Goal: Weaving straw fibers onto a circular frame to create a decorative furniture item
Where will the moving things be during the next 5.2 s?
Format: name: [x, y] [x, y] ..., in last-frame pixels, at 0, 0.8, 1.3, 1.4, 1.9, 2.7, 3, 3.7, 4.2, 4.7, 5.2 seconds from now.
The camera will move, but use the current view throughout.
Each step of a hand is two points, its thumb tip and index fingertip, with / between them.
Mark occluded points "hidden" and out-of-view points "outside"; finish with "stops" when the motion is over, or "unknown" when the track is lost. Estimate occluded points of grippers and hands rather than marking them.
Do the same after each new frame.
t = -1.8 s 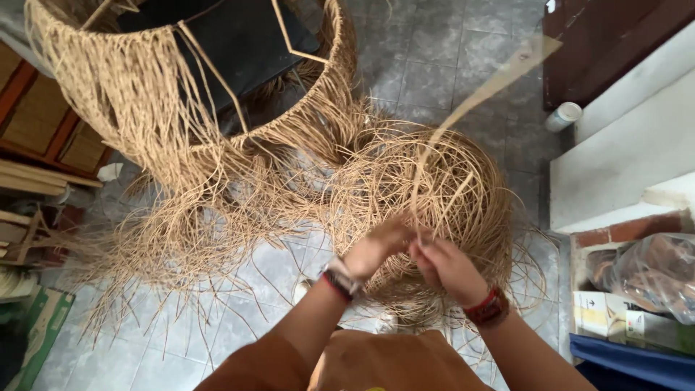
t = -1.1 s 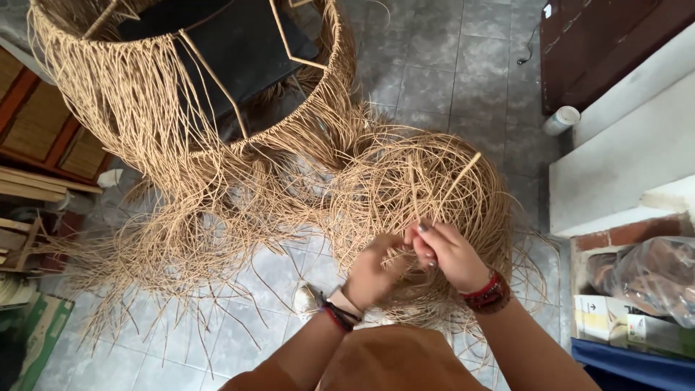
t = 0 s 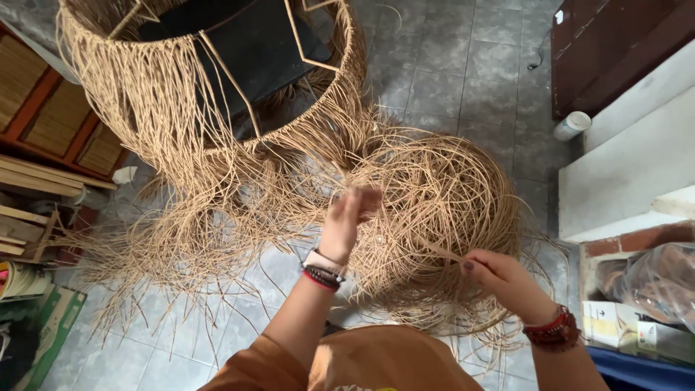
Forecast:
tan straw strand: [424, 241] [393, 276] [306, 241] [284, 219] [225, 176] [213, 84] [216, 82] [213, 74] [190, 50] [201, 48] [231, 68]
left hand: [359, 193]/[379, 206] [387, 290]/[382, 253] [302, 254]/[297, 217] [253, 235]/[264, 231] [177, 198]/[192, 192] [184, 108]/[187, 111] [220, 83]/[201, 60] [196, 81]/[201, 81] [172, 51]/[161, 34] [246, 95]/[235, 76] [250, 88]/[250, 92]
right hand: [467, 266]/[465, 283] [412, 281]/[410, 284] [318, 244]/[322, 246] [315, 224]/[314, 221] [267, 176]/[271, 179] [229, 84]/[237, 88] [222, 82]/[231, 85] [237, 65]/[227, 68] [221, 33]/[212, 41] [202, 22]/[195, 24] [207, 39]/[208, 41]

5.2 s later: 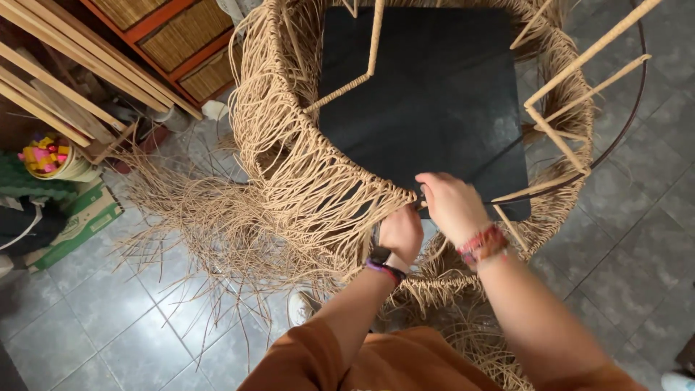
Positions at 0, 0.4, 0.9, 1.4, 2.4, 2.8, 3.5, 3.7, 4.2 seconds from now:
tan straw strand: [418, 203] [418, 229] [424, 228] [423, 206] [422, 227] [422, 225] [411, 228] [413, 230] [401, 248]
left hand: [417, 216]/[412, 216] [415, 254]/[419, 248] [418, 247]/[415, 244] [416, 201]/[409, 191] [421, 234]/[418, 230] [414, 231]/[412, 230] [407, 243]/[410, 248] [410, 244]/[420, 246] [418, 304]/[420, 307]
right hand: [425, 187]/[423, 183] [423, 239]/[410, 224] [425, 240]/[424, 237] [434, 221]/[427, 214] [430, 234]/[420, 226] [431, 238]/[421, 228] [423, 230]/[416, 226] [422, 230]/[416, 227] [419, 228]/[413, 222]

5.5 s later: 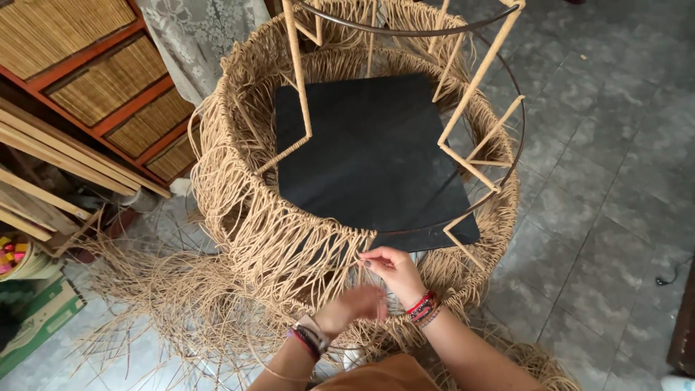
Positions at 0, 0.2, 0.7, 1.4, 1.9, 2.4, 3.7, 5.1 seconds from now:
tan straw strand: [358, 274] [358, 284] [360, 266] [363, 267] [372, 283] [376, 292] [357, 262] [369, 242]
left hand: [371, 309]/[376, 319] [378, 339]/[379, 342] [363, 268]/[377, 285] [371, 289]/[378, 291] [371, 315]/[378, 329] [376, 319]/[375, 335] [345, 257]/[356, 246] [338, 185]/[346, 186]
right hand: [364, 262]/[360, 257] [363, 263]/[359, 258] [369, 263]/[359, 258] [367, 264]/[366, 257] [370, 266]/[367, 259] [373, 264]/[367, 257] [369, 266]/[363, 264] [384, 284]/[382, 289]

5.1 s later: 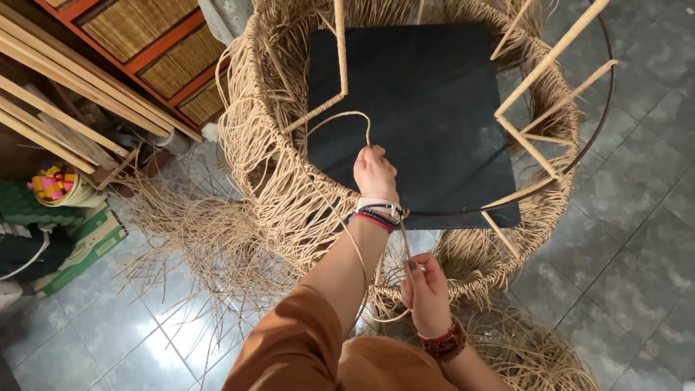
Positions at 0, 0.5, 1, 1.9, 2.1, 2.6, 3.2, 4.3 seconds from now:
tan straw strand: [400, 217] [408, 209] [390, 225] [392, 225] [395, 223] [363, 237] hidden hidden
left hand: [373, 151]/[381, 153] [386, 254]/[393, 277] [393, 285]/[381, 289] [389, 232]/[407, 243] [393, 227]/[404, 243] [338, 273]/[332, 254] [350, 188]/[337, 186] [398, 225]/[389, 212]
right hand: [411, 264]/[408, 269] [389, 280]/[379, 283] [401, 214]/[398, 206] [399, 214]/[397, 206] [400, 210]/[397, 206] [395, 209]/[397, 206] [402, 196]/[413, 214] [412, 189]/[418, 203]

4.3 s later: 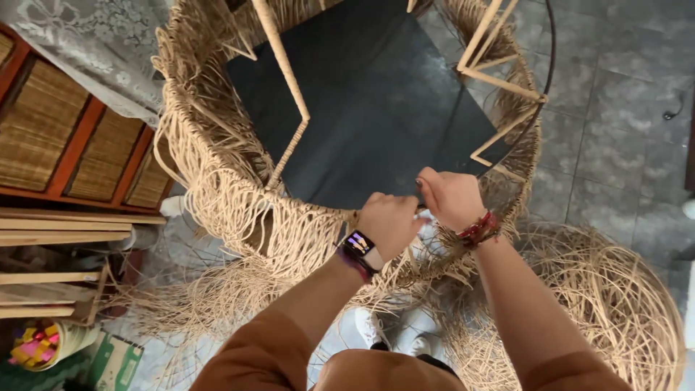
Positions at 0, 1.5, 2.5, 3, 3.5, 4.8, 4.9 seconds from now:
left hand: [426, 222]/[408, 212] outside outside outside outside outside outside
right hand: [420, 181]/[431, 190] outside outside outside outside outside outside

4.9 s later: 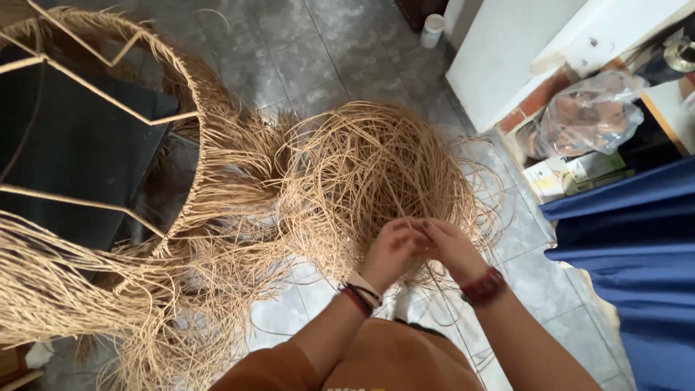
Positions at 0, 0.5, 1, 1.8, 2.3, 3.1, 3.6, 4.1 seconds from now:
tan straw strand: [410, 226] [437, 223] [461, 210] [458, 193] [436, 208] [440, 201] [411, 235] [416, 226]
left hand: [417, 245]/[419, 237] [452, 256]/[448, 254] [466, 246]/[479, 253] [475, 268]/[482, 263] [458, 265]/[455, 261] [454, 275]/[461, 271] [391, 236]/[404, 240] [375, 220]/[384, 206]
right hand: [422, 224]/[411, 223] [442, 196]/[427, 204] [466, 201]/[446, 210] [461, 190]/[446, 202] [439, 203]/[420, 211] [437, 193]/[421, 206] [438, 212]/[418, 219] [440, 234]/[432, 253]

